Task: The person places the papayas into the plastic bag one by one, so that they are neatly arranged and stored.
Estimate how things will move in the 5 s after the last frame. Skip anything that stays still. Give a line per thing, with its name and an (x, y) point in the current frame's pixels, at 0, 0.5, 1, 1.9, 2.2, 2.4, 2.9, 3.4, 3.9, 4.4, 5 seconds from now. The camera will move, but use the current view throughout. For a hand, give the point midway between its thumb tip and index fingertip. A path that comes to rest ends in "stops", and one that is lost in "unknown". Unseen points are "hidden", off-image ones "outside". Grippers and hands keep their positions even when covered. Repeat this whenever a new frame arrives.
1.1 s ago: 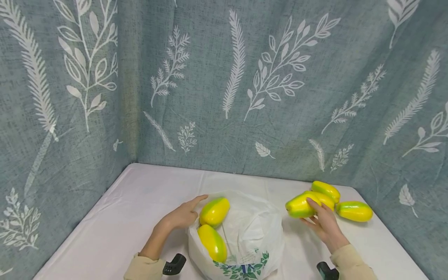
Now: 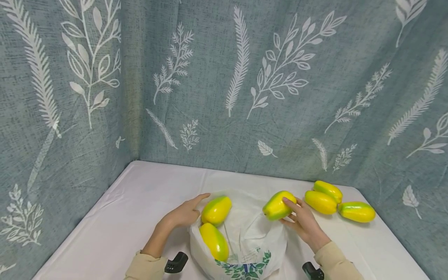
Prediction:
yellow-green papaya: (279, 205) (271, 208) (264, 219) (249, 236) (247, 237) (247, 237) (248, 244) (248, 246) (248, 247) (247, 250) (246, 253)
right hand: (278, 196) (270, 198) (259, 204) (243, 218) (240, 218) (241, 218) (244, 221) (242, 223) (242, 225) stops

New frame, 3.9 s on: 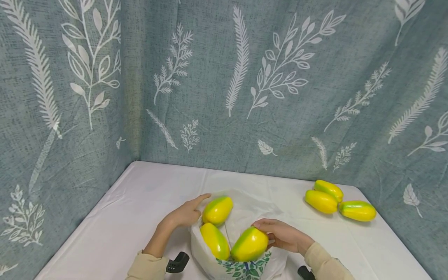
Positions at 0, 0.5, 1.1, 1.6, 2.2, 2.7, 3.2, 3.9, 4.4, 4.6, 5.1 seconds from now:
right hand: (244, 224) (243, 228) (242, 227) (243, 232) (244, 223) (247, 219) (258, 210) (281, 202) (296, 201) (299, 202) (307, 205)

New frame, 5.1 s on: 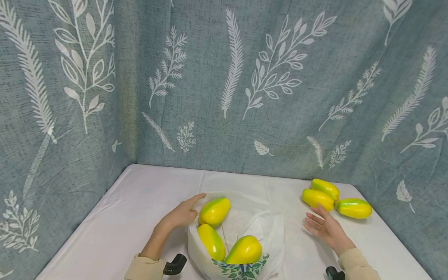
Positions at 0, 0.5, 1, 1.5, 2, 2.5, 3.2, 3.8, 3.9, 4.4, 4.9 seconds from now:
right hand: (304, 204) (311, 207) (318, 209) (319, 205) (320, 204) (322, 203) (322, 201) stops

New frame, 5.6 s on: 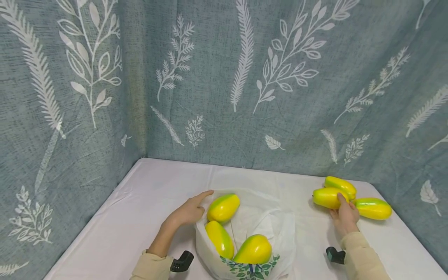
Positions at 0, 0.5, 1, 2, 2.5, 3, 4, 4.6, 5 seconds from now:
yellow-green papaya: (330, 198) (326, 192) (322, 190) (307, 191) (295, 193) (283, 197) (268, 203) (256, 213) (250, 218)
right hand: (332, 194) (326, 186) (321, 182) (306, 183) (295, 185) (284, 187) (268, 191) (255, 198) (247, 200)

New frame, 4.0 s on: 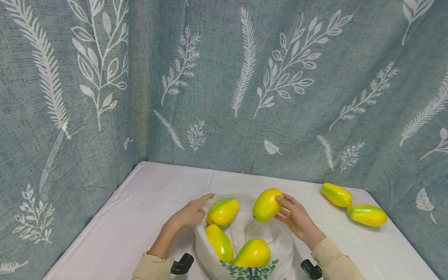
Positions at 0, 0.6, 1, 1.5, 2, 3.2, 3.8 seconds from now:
yellow-green papaya: (268, 205) (257, 214) (251, 219) (247, 222) (242, 226) stops
right hand: (268, 193) (255, 199) (248, 202) (244, 205) (242, 208) (243, 211) (257, 203)

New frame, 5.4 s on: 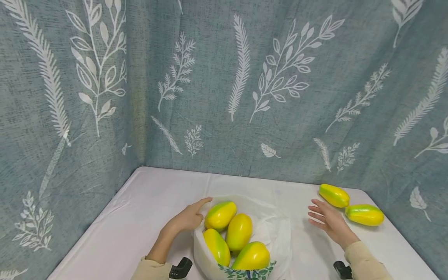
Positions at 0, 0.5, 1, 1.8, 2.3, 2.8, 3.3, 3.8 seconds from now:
right hand: (303, 199) (307, 202) (316, 206) (339, 211) (350, 213) (364, 217) (370, 217) (372, 214)

